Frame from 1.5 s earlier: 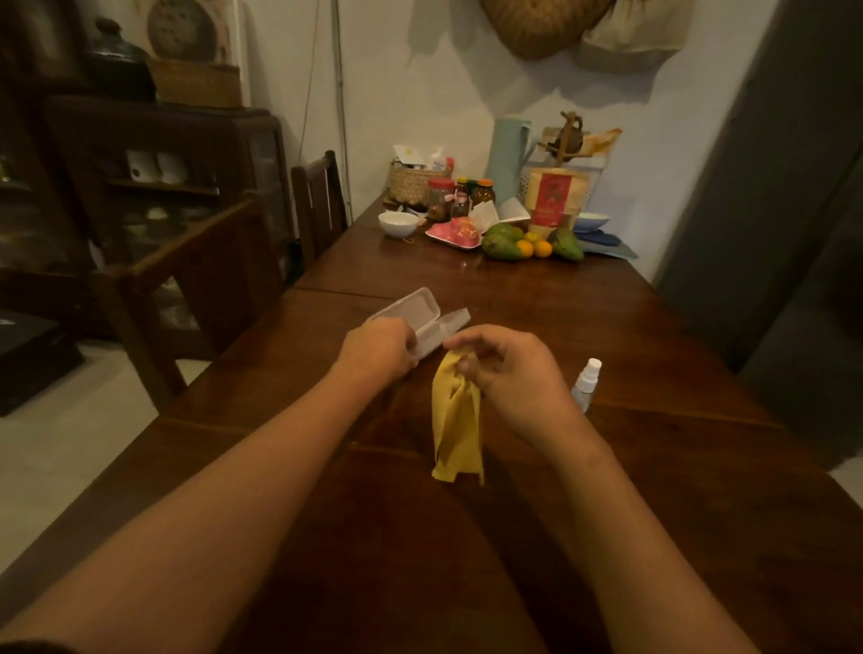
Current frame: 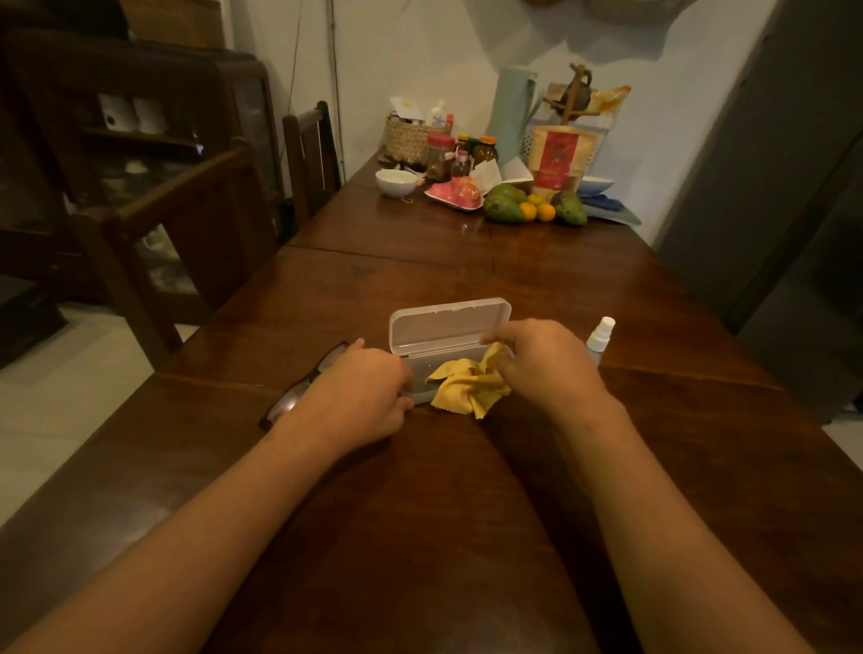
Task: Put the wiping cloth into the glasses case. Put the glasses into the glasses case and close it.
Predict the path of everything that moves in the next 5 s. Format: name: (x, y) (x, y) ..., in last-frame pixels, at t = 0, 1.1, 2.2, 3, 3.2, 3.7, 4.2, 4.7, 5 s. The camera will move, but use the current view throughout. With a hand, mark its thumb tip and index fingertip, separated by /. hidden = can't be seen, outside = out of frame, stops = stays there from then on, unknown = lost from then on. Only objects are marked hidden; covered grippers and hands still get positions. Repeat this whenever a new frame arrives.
translucent plastic glasses case: (449, 352) (460, 362) (479, 366) stops
dark-framed glasses: (305, 384) (305, 384) (315, 328) (411, 343) (427, 335) (432, 315) (431, 334) (428, 348) (427, 359)
left hand: (411, 391)/(411, 384) (427, 401)/(423, 401) (319, 334)/(320, 318) (411, 363)/(426, 317) (354, 287)/(350, 264) (359, 289)/(375, 285) (377, 301)/(374, 275) (380, 318)/(382, 300) (376, 329)/(387, 330)
right hand: (498, 353)/(479, 332) (468, 373)/(448, 352) (442, 344)/(423, 336) (480, 293)/(471, 264) (497, 285)/(490, 256) (505, 267)/(506, 224) (481, 327)/(450, 312) (485, 334)/(446, 323) (450, 327)/(437, 313)

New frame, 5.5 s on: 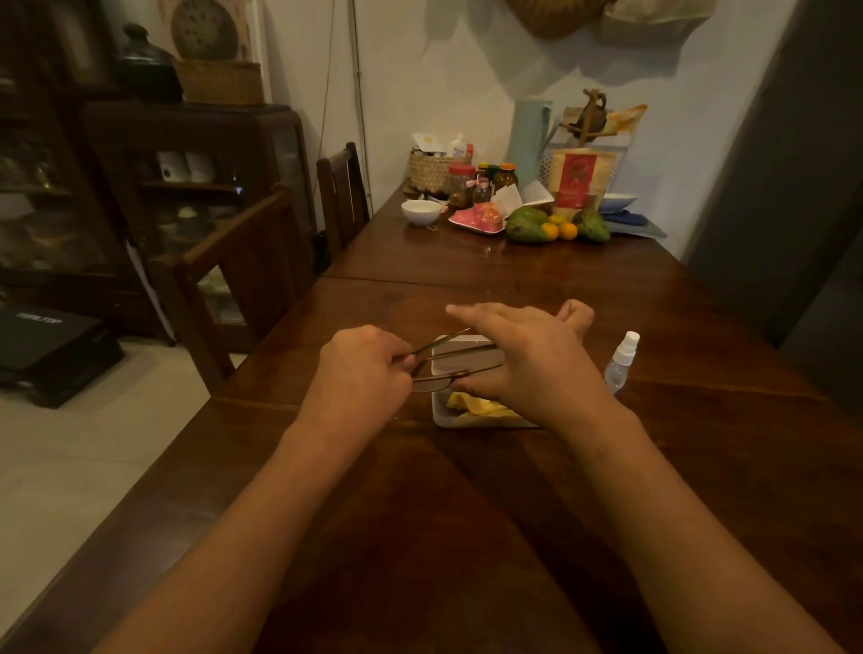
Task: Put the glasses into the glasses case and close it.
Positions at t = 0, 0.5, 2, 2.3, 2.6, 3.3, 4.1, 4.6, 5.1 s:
dark-framed glasses: (456, 372) (463, 376) (496, 394) (496, 397) (497, 397) (498, 395) hidden hidden hidden
left hand: (405, 349)/(415, 353) (419, 357)/(430, 353) (452, 397)/(445, 346) (446, 399)/(447, 344) (444, 396)/(448, 334) (431, 383)/(449, 360) (454, 372)/(463, 358) (446, 360)/(456, 349) (465, 369)/(469, 342)
right hand: (455, 376)/(449, 296) (466, 383)/(450, 340) (494, 392)/(487, 379) (495, 396)/(485, 379) (505, 391)/(484, 380) (505, 345)/(502, 350) (504, 375)/(484, 359) (492, 364)/(484, 353) (502, 368)/(487, 349)

